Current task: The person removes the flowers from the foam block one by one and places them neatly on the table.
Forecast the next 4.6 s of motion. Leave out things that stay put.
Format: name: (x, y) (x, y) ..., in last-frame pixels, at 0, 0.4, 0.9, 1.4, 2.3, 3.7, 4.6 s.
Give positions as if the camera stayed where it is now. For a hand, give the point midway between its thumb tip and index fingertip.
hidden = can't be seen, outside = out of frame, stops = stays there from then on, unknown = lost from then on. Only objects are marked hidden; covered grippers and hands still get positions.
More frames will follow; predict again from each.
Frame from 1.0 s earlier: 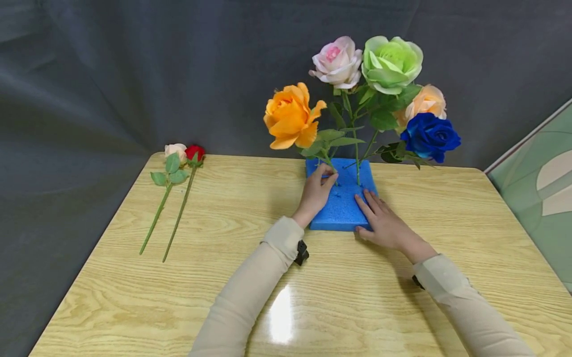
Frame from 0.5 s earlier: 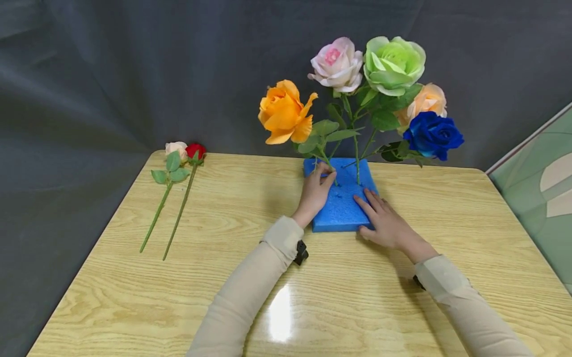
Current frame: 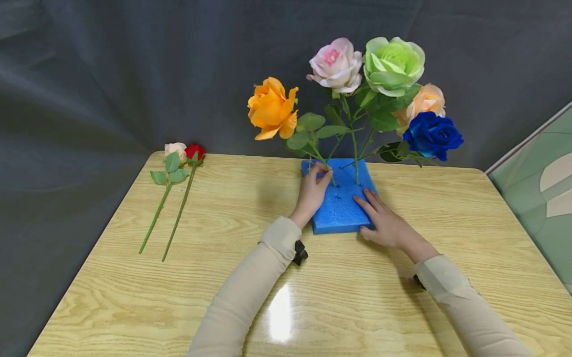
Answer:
orange rose: (288, 121) (285, 115) (280, 109) (265, 107) (248, 102) (217, 109) (212, 119)
left hand: (339, 172) (337, 170) (334, 167) (324, 164) (309, 160) (275, 166) (252, 173)
right hand: (364, 212) (364, 212) (368, 213) (370, 210) (378, 206) (355, 218) (360, 220)

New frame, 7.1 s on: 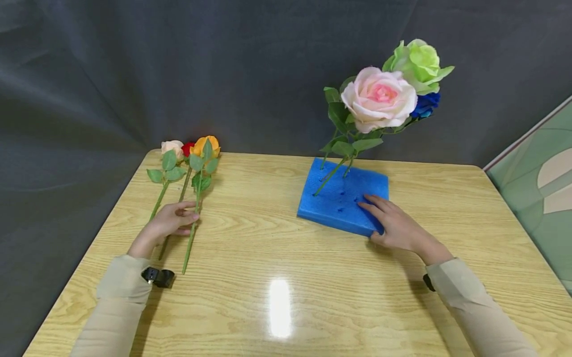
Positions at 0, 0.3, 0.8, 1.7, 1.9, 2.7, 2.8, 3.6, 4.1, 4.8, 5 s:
light green rose: (414, 79) (414, 79) (414, 79) (414, 79) (414, 79) (414, 79) (414, 79) (414, 79) (426, 68) (389, 74) (358, 71)
left hand: (204, 210) (202, 209) (202, 211) (201, 210) (201, 204) (274, 179) (281, 179) (334, 186) (339, 189) (335, 190) (332, 188)

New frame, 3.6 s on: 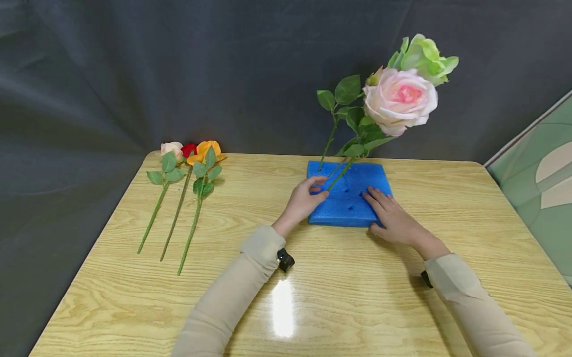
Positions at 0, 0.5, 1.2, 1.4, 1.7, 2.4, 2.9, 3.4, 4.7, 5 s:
light green rose: (422, 67) (422, 67) (384, 73) (352, 71) (340, 67) (323, 65) (290, 77) (338, 75) (327, 73) (345, 88)
left hand: (334, 185) (339, 188) (336, 189) (333, 187) (331, 186) (330, 183) (327, 183) (334, 182) (306, 177) (297, 182)

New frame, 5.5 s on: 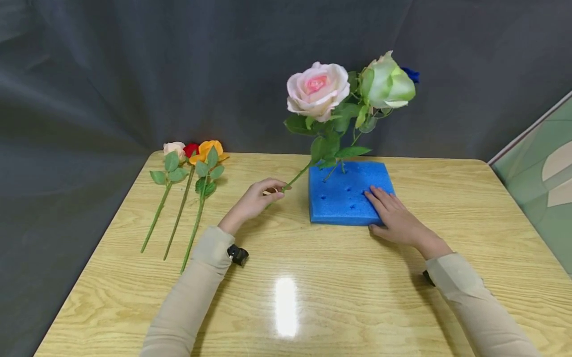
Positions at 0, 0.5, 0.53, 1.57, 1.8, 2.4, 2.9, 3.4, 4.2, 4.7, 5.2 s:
light green rose: (362, 114) (360, 148) (359, 148) (308, 175) (299, 177) (265, 166) (257, 160) (254, 162) (239, 169) (226, 171) (237, 180)
left hand: (294, 191) (283, 198) (281, 198) (237, 213) (228, 214) (214, 215) (217, 213) (221, 218) (221, 228) (213, 230) (222, 234)

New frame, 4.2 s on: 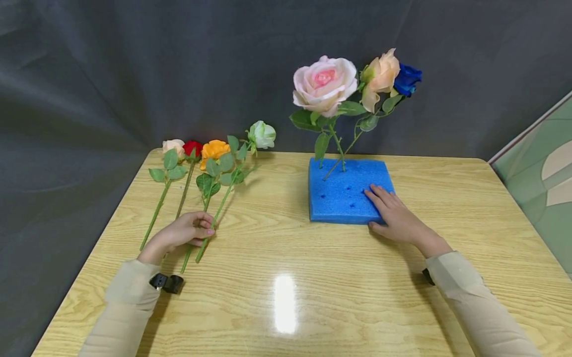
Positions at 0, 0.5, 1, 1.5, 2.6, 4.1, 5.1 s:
light green rose: (240, 167) (227, 168) (239, 178) stops
left hand: (222, 227) (214, 229) (223, 232) (229, 232) (272, 186) (342, 161) (349, 155)

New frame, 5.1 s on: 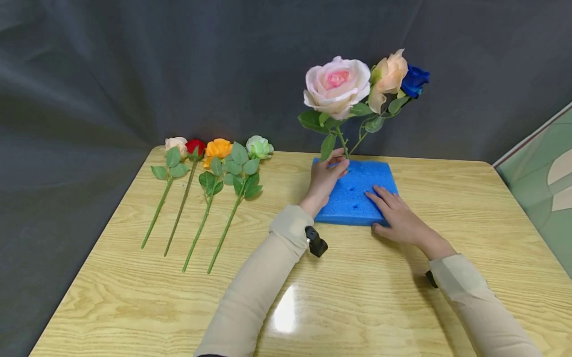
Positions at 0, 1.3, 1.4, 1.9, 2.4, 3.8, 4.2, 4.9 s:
large pale pink rose: (335, 105) (293, 135) (294, 135) (293, 134) (251, 120) (237, 134) stops
left hand: (354, 156) (344, 160) (344, 160) (343, 160) (332, 143) (307, 162) (300, 167) (289, 172)

